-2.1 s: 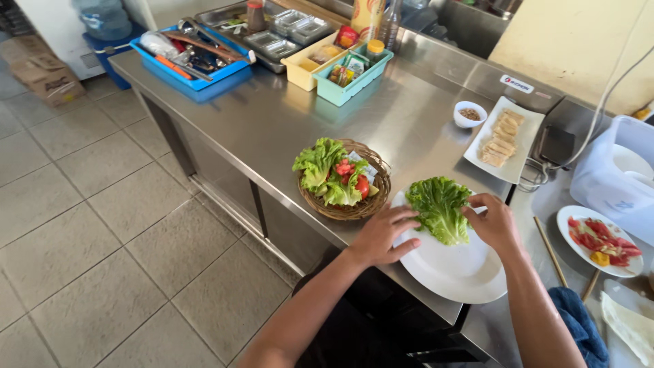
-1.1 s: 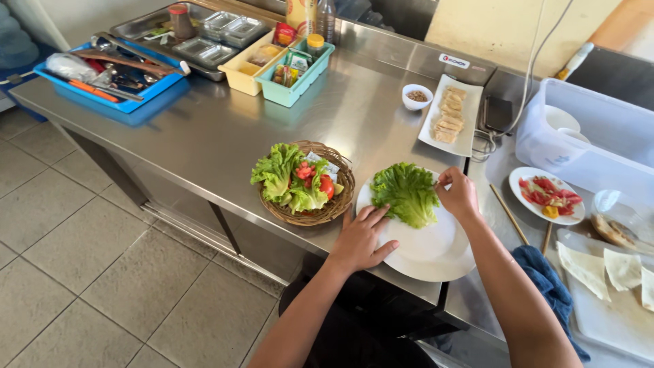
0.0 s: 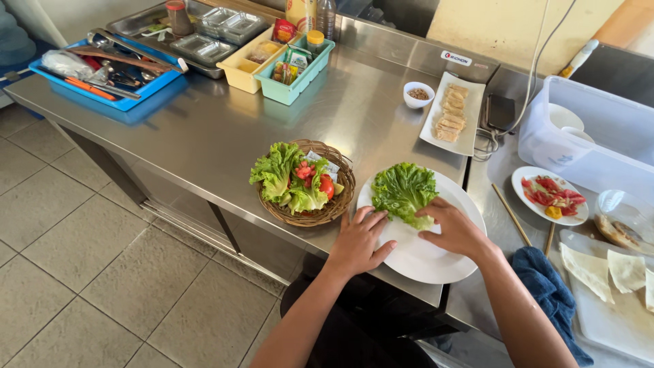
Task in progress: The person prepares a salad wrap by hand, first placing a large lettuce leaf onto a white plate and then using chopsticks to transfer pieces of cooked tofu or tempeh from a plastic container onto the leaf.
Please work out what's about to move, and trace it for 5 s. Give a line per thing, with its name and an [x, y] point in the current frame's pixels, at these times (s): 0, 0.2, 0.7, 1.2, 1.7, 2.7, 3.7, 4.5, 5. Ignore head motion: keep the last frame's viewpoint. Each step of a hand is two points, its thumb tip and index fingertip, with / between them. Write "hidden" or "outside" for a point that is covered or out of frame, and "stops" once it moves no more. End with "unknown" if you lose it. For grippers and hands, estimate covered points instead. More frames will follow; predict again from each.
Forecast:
left hand: [395, 245]/[384, 219] [395, 244]/[384, 219] [395, 245]/[383, 220] [395, 246]/[385, 222] [393, 243]/[384, 221] [392, 239]/[384, 231] [389, 241]/[384, 232] [400, 243]/[397, 236] [397, 212]/[401, 198]
right hand: [421, 236]/[416, 216] [426, 231]/[415, 217] [420, 224]/[417, 214] [428, 204]/[429, 200] [434, 189]/[438, 176] [350, 185]/[349, 177] [357, 197]/[353, 168] [502, 233]/[500, 218] [546, 256]/[543, 246]

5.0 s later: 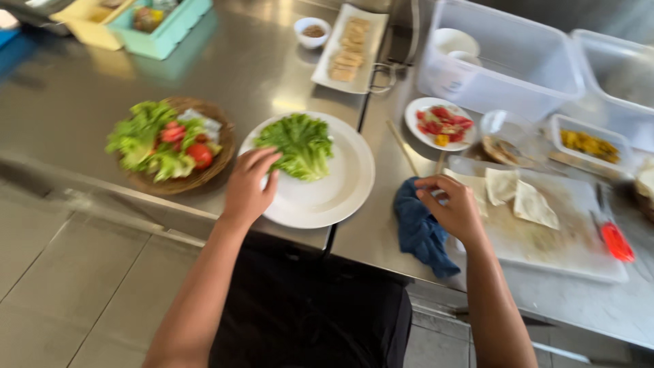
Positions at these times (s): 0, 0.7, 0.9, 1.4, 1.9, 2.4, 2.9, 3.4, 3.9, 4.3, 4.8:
small plastic container of yellow tempeh: [590, 146] [590, 146] [590, 146] [590, 146] [590, 146] [590, 146] [590, 146] [607, 153] [611, 146] outside [464, 187]
left hand: [276, 172]/[278, 157] [287, 186]/[297, 172] [285, 174]/[290, 159] [272, 159]/[278, 143] [278, 159]/[277, 148] [308, 157]/[304, 152] [430, 173]/[433, 167] [453, 186]/[457, 180] [450, 184]/[453, 179] [407, 198]/[409, 193] [361, 220]/[367, 211]
right hand: [418, 195]/[417, 185] [322, 181]/[317, 168] [327, 168]/[321, 155] [327, 134]/[328, 129] [332, 134]/[332, 129] [351, 130]/[353, 121] [580, 148]/[585, 144] [573, 169]/[584, 155] [587, 163]/[604, 166] [642, 204]/outside [471, 245]/[485, 243]

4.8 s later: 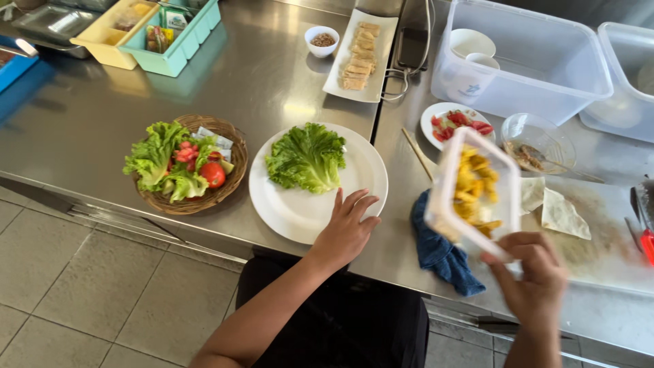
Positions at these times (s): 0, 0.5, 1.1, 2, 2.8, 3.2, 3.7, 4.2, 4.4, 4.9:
small plastic container of yellow tempeh: [475, 193] [412, 216] [395, 219] [392, 215] stops
blue cloth: [440, 250] [440, 250] [440, 250] [531, 260] [512, 269] stops
pair of wooden chopsticks: [418, 154] [418, 154] [418, 154] [418, 154] [418, 154] [439, 165] [455, 163] [449, 188] [447, 189] [456, 199]
left hand: [368, 230]/[374, 221] [359, 208]/[363, 203] [377, 252]/[379, 222] [383, 261]/[383, 229] [379, 264]/[381, 231] [378, 260]/[379, 234] [377, 259]/[379, 233] [375, 257]/[377, 233] [376, 256]/[378, 233] [366, 258]/[367, 236]
right hand: [485, 256]/[500, 254] [417, 275]/[432, 275] [438, 263]/[454, 239] [621, 300]/[613, 294] [451, 211]/[460, 203] [440, 192]/[443, 189] [455, 200]/[465, 195] [455, 195]/[458, 194] [451, 199]/[458, 203] [475, 223]/[477, 234]

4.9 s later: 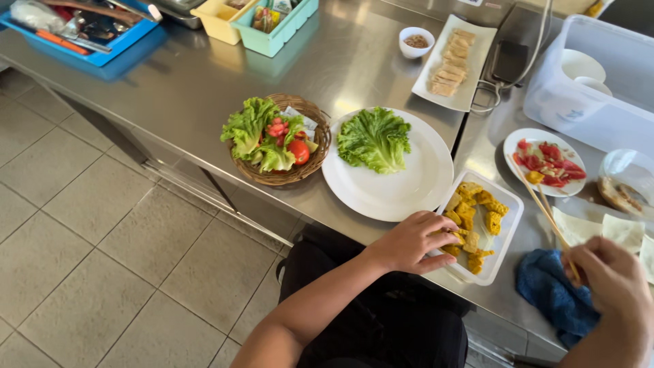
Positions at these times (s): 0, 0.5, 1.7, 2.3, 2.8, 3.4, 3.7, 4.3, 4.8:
pair of wooden chopsticks: [550, 223] [449, 229] [610, 315] [604, 231] [555, 196] [538, 188] [540, 188] [517, 170] [511, 160]
left hand: [453, 261]/[456, 240] [458, 250]/[471, 230] [473, 282]/[475, 273] [434, 234]/[439, 228] [434, 242]/[439, 230] [433, 241]/[437, 230] [433, 242]/[436, 231] [427, 238]/[431, 228] [426, 239]/[429, 228]
right hand: [569, 253]/[568, 265] [472, 275]/[472, 271] [538, 303]/[532, 296] [575, 224]/[572, 221] [526, 194]/[530, 190] [514, 189]/[516, 184] [515, 188]/[518, 185] [496, 173]/[497, 169] [496, 166]/[495, 165]

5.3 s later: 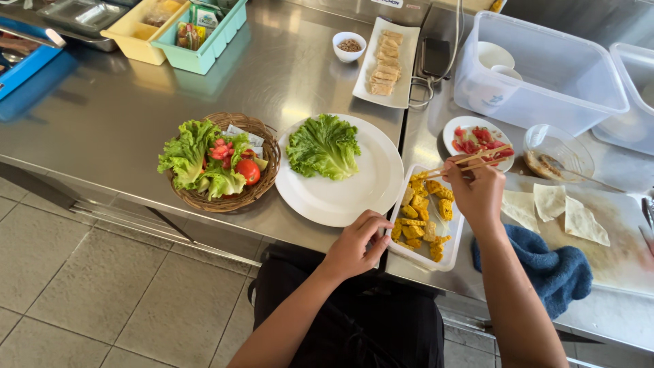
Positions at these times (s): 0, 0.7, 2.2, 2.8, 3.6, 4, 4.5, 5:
pair of wooden chopsticks: [463, 164] [459, 162] [390, 130] [353, 117] [354, 128] [360, 134] [370, 120] [368, 115]
yellow tempeh piece: [418, 181] [419, 178] [354, 168] [335, 169] [333, 170] [333, 169] [339, 157] [339, 160]
left hand: [389, 239]/[391, 229] [389, 239]/[391, 229] [317, 202]/[316, 195] [321, 204]/[320, 200] stops
right hand: [449, 165]/[450, 163] [442, 162]/[445, 159] [374, 136]/[372, 138] [341, 129]/[343, 132] [342, 135]/[343, 136] [343, 148]/[344, 147] [356, 128]/[357, 130] [353, 126]/[354, 127]

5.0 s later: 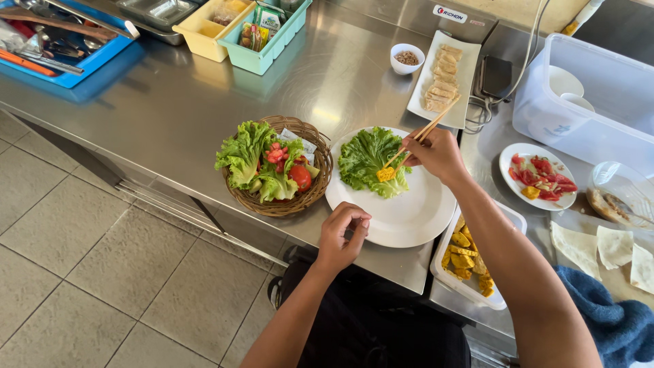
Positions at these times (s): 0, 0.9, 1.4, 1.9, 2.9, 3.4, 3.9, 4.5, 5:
pair of wooden chopsticks: [423, 132] [422, 135] [418, 136] [414, 136] [462, 136] [548, 207] [534, 217] [529, 217] [526, 219]
right hand: [406, 142]/[406, 142] [404, 140]/[404, 143] [401, 140]/[401, 143] [395, 144]/[396, 144] [438, 144]/[437, 143] [522, 201]/[518, 199] [504, 213]/[501, 211] [505, 214]/[498, 212] [498, 218]/[490, 216]

